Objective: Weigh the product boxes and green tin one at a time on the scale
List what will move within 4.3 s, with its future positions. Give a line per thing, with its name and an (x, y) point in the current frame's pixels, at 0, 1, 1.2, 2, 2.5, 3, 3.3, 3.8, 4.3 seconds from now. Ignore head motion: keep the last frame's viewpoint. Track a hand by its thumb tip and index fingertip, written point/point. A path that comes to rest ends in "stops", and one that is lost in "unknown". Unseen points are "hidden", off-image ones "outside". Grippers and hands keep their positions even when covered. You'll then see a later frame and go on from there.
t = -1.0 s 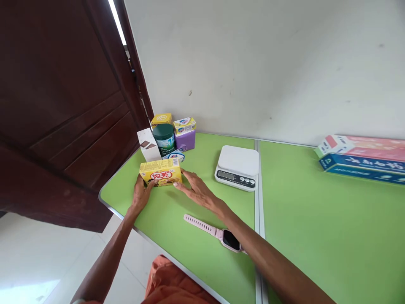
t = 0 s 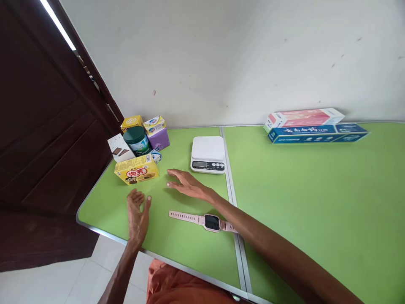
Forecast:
blue toothpaste box: (318, 133) (318, 133) (314, 132) (304, 161) (210, 145) stops
left hand: (149, 193)/(137, 189) (290, 146)/(271, 126) (287, 143)/(274, 124) (264, 165)/(261, 147) (192, 150)/(185, 138) (185, 145)/(178, 140) (182, 147)/(181, 141) stops
right hand: (165, 186)/(165, 172) (370, 132)/(385, 133) (371, 120)/(367, 123) (345, 167)/(342, 165) (241, 150)/(244, 143) (245, 148)/(240, 145) (245, 150)/(234, 146) stops

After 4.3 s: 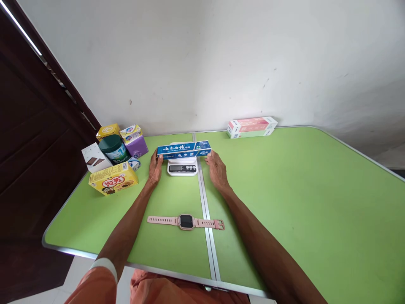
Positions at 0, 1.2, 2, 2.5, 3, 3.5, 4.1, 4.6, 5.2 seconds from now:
blue toothpaste box: (184, 150) (182, 150) (117, 162) (88, 205) (102, 210) (115, 196) (110, 193) stops
left hand: (160, 153)/(160, 147) (159, 150)/(157, 147) (78, 176)/(78, 165) (46, 215)/(60, 206) (73, 203)/(80, 199) (88, 189)/(93, 188) (98, 187)/(84, 174) (169, 149)/(166, 149) (172, 152)/(169, 152)
right hand: (210, 153)/(202, 151) (201, 153)/(201, 150) (141, 159)/(145, 156) (114, 209)/(112, 186) (122, 226)/(124, 204) (129, 210)/(133, 192) (178, 180)/(176, 170) (255, 152)/(258, 149) (272, 129)/(284, 131)

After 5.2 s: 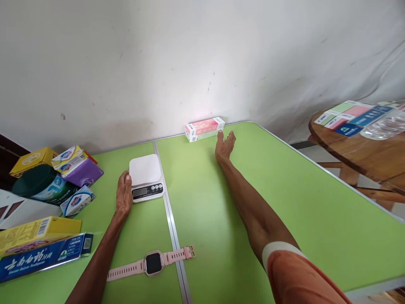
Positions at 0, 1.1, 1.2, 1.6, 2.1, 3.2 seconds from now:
pink and white toothpaste box: (205, 126) (203, 132) (204, 136) (214, 150) (160, 157) (147, 169)
light green and white toothpaste box: (206, 135) (203, 142) (205, 146) (215, 159) (211, 156) (211, 156)
left hand: (128, 174)/(128, 171) (198, 139)/(185, 132) (198, 146)/(188, 139) (200, 160)/(194, 153) (143, 172)/(136, 158) (135, 184)/(128, 174)
right hand: (220, 131)/(230, 130) (211, 130)/(217, 134) (212, 133)/(219, 138) (227, 147)/(233, 155) (180, 161)/(178, 153) (164, 202)/(165, 186)

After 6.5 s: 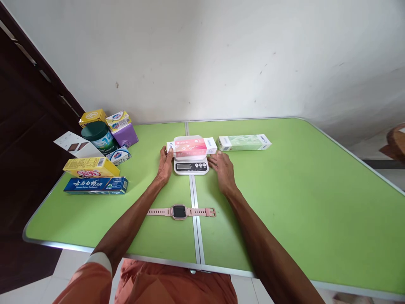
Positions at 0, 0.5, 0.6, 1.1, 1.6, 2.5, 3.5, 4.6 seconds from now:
pink and white toothpaste box: (191, 148) (191, 148) (192, 148) (190, 148) (188, 149) (188, 151) (116, 146) (74, 162)
right hand: (218, 150)/(210, 149) (212, 145)/(212, 137) unknown

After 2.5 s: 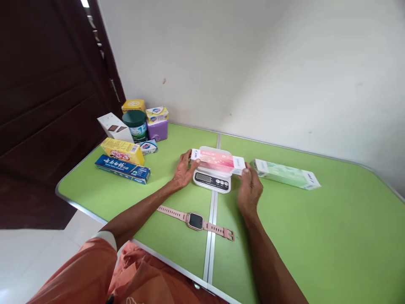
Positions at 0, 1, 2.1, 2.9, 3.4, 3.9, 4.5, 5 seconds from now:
pink and white toothpaste box: (217, 161) (151, 136) (112, 140) stops
light green and white toothpaste box: (286, 174) (286, 174) (286, 174) (287, 169) (228, 151) (219, 154) stops

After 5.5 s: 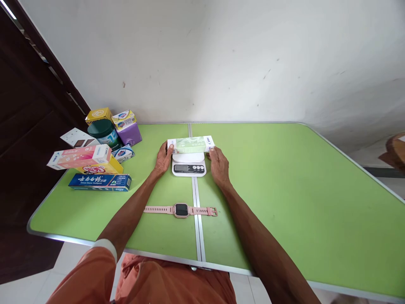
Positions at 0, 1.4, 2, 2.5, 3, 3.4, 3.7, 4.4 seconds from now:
pink and white toothpaste box: (80, 157) (80, 157) (80, 157) (80, 157) (80, 157) (80, 157) (80, 157) (85, 203)
light green and white toothpaste box: (190, 145) (191, 147) (168, 129) (124, 107) (113, 112) (114, 114) (109, 113) (109, 113)
left hand: (172, 143)/(173, 142) (180, 151)/(171, 140) (157, 136)/(146, 125) (114, 106)/(100, 100) (100, 110)/(95, 106) (103, 114)/(94, 108) (68, 136)/(59, 130) (42, 164)/(49, 161)

